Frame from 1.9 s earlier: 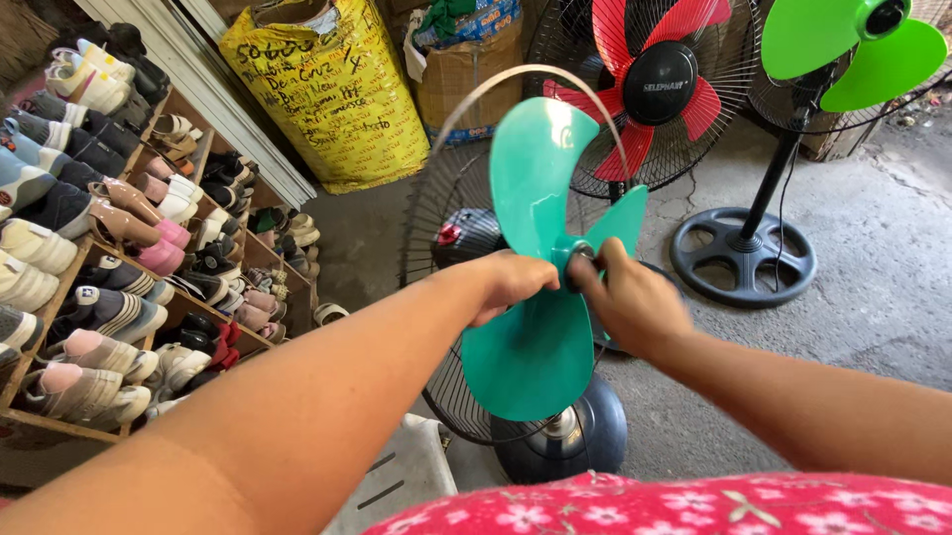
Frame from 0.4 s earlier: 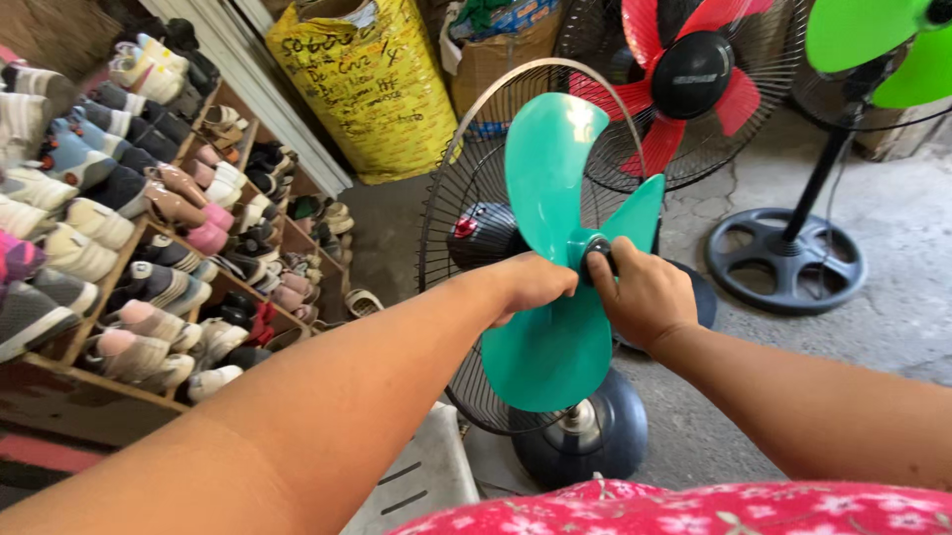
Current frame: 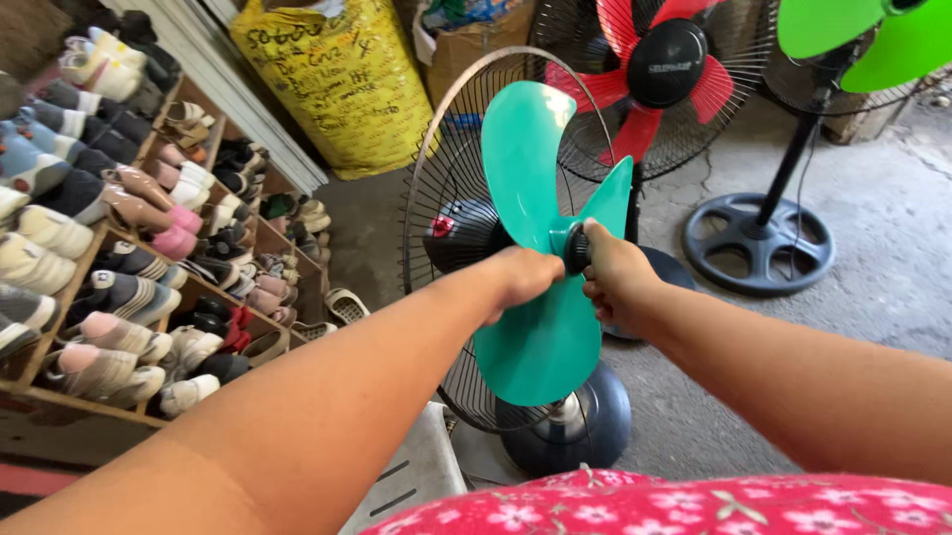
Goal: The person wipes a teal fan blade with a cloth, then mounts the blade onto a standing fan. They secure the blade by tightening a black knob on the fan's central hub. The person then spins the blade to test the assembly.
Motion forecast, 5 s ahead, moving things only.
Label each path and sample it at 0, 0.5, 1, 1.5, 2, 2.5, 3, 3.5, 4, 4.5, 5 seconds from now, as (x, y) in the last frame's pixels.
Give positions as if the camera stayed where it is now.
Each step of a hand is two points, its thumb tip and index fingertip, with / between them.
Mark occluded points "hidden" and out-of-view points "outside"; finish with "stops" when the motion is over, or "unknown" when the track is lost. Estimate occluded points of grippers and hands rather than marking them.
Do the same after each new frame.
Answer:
black ribbed knob: (577, 248) (589, 251) (597, 248) (590, 269) (597, 263) (608, 270) (591, 259) (591, 253) (586, 253) (592, 244) (600, 239)
teal fan blade: (553, 238) (567, 241) (574, 241) (567, 256) (565, 251) (564, 246) (566, 245) (573, 243) (562, 241) (564, 241) (572, 236)
left hand: (561, 272)/(557, 287) (578, 273)/(573, 274) (580, 280)/(570, 285) (571, 290)/(555, 278) (572, 262)/(546, 256) (563, 262)/(539, 255) (570, 272)/(545, 257) (574, 286)/(553, 229) (551, 299)/(551, 259) (579, 269)/(558, 263) (588, 256)/(576, 254)
right hand: (596, 219)/(598, 277) (599, 232)/(612, 251) (605, 243)/(621, 250) (594, 262)/(619, 274) (594, 277)/(621, 264) (615, 287)/(617, 257) (598, 279)/(608, 249) (592, 275)/(601, 247) (590, 272)/(597, 250) (599, 257)/(610, 240) (602, 240)/(612, 240)

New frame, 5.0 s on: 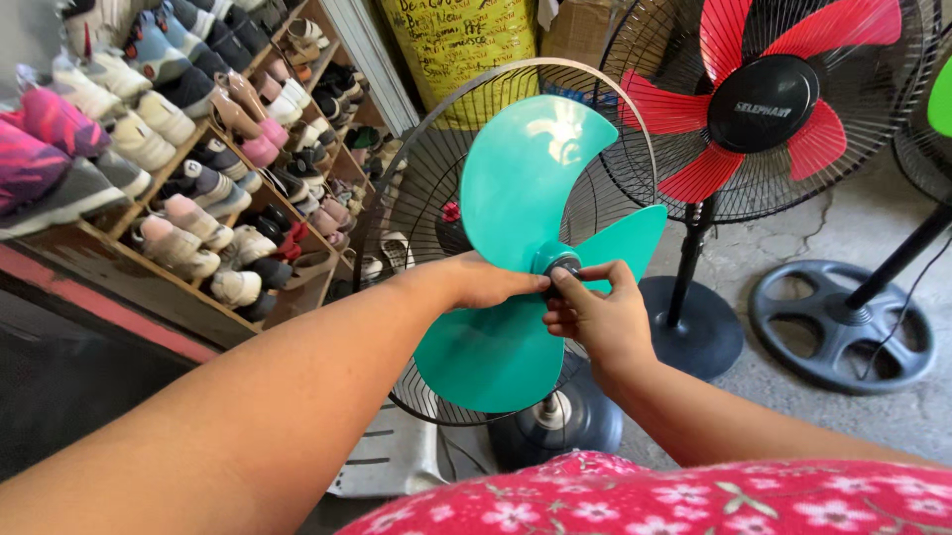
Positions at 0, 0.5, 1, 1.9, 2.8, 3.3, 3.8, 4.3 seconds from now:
right hand: (562, 274)/(579, 277) (556, 294)/(577, 282) (547, 297)/(560, 271) (566, 280)/(584, 282) (557, 303)/(584, 285) (567, 283)/(566, 315) (559, 271)/(569, 321) (556, 277)/(581, 307)

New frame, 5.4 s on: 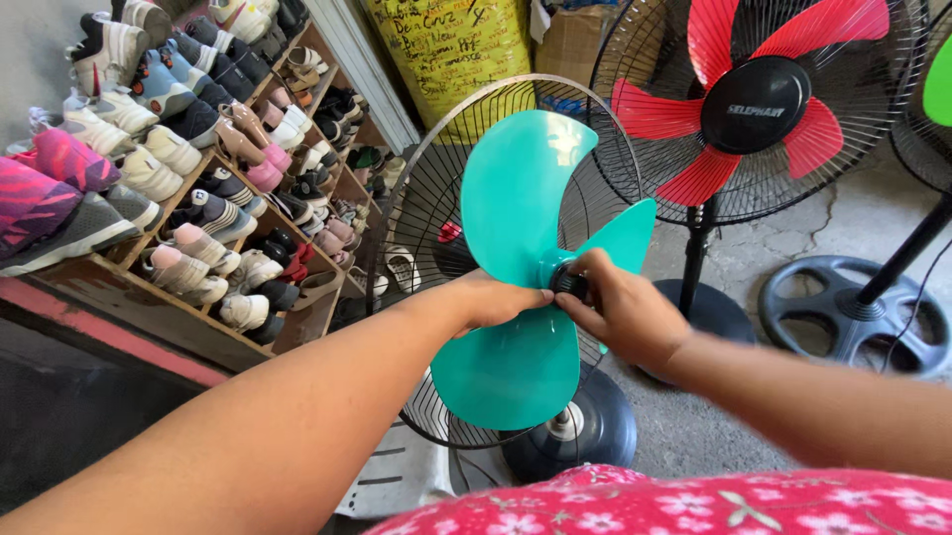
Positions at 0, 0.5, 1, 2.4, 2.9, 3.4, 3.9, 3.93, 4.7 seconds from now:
black ribbed knob: (568, 281) (566, 284) (565, 269) (563, 304) (566, 300) (571, 313) (563, 308) stops
teal fan blade: (544, 269) (546, 271) (549, 260) (553, 281) (552, 283) (551, 288) stops
left hand: (549, 296)/(550, 286) (548, 304)/(552, 291) (548, 325)/(552, 304) (543, 313)/(534, 286) (543, 325)/(551, 322) (542, 326)/(545, 312) (541, 329)/(546, 325) (540, 329)/(545, 325) (543, 316)/(548, 323)
right hand: (560, 302)/(581, 279) (579, 258)/(567, 310) (580, 248)/(585, 275) (555, 336)/(586, 307) (568, 301)/(590, 306) (568, 339)/(589, 308) (555, 326)/(586, 304) (555, 326)/(586, 303) (548, 318)/(579, 303)

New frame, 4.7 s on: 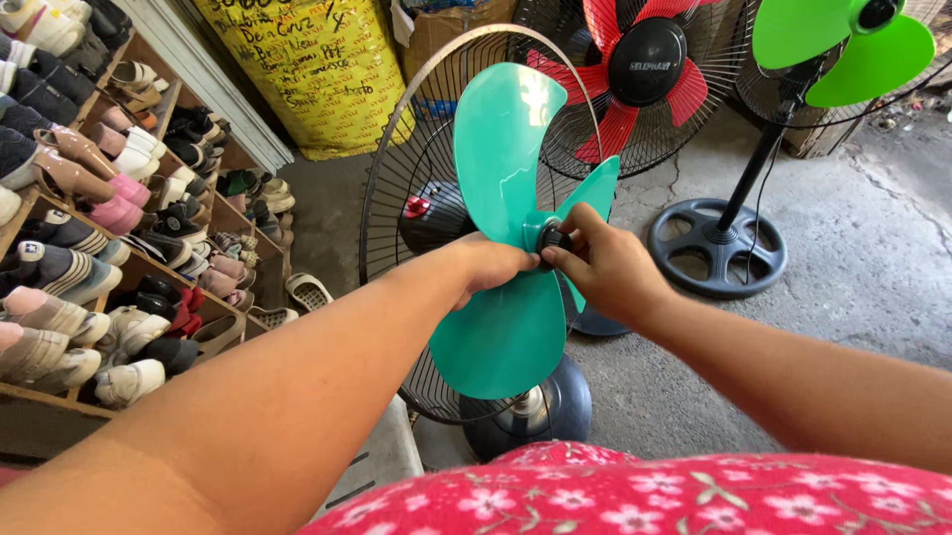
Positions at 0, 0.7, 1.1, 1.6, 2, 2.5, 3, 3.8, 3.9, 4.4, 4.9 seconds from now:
left hand: (538, 259)/(538, 269) (529, 270)/(530, 268) (534, 264)/(531, 266) (537, 257)/(532, 261) stops
right hand: (547, 257)/(570, 237) (550, 255)/(582, 260) (550, 242)/(561, 276) (548, 265)/(582, 261) (585, 253)/(579, 274) (548, 251)/(557, 250) (551, 270)/(580, 256) (553, 266)/(575, 252) (553, 257)/(571, 255) (564, 242)/(572, 262) (564, 245)/(564, 258)

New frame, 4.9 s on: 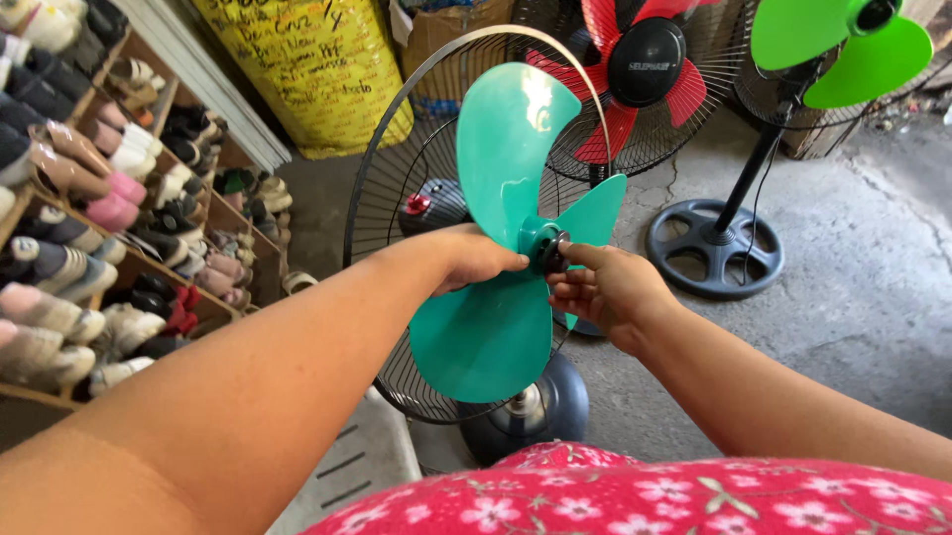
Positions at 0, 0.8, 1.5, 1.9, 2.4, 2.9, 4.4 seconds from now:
black ribbed knob: (553, 253) (542, 239) (542, 235) (546, 238) stops
left hand: (526, 262)/(527, 258) (521, 257)/(518, 251) (524, 248)/(523, 241) (528, 252)/(527, 247) (531, 248)/(532, 240) (530, 251)/(532, 246) (544, 247)/(530, 221)
right hand: (565, 245)/(565, 258) (543, 231)/(558, 241) (535, 255)/(543, 225) (557, 223)/(554, 244) (558, 229)/(570, 238) (547, 232)/(562, 240) (560, 229)/(559, 214)

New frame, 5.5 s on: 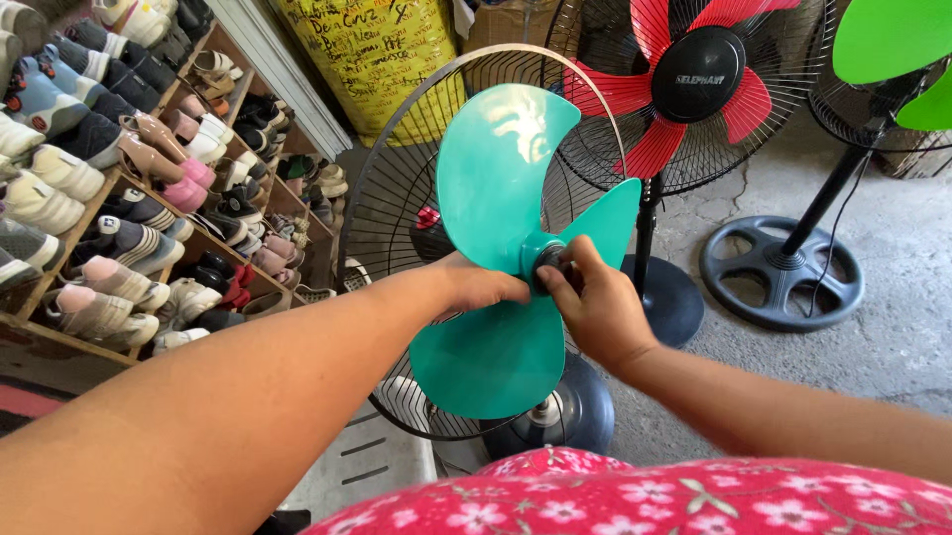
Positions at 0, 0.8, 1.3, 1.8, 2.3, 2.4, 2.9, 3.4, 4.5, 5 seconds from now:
left hand: (525, 297)/(533, 269) (523, 302)/(528, 284) (521, 295)/(528, 281) (519, 292)/(525, 278) (521, 286)/(522, 281) (522, 287)/(519, 283) (534, 267)/(527, 267) (539, 259)/(526, 253) (515, 296)/(512, 284) (517, 288)/(512, 278)
right hand: (545, 272)/(570, 267) (543, 267)/(567, 262) (551, 271)/(569, 270) (542, 294)/(552, 268) (549, 245)/(549, 292) (545, 252)/(551, 288) (540, 264)/(555, 283) (570, 250)/(555, 280) (554, 287)/(556, 265) (547, 260)/(567, 265)

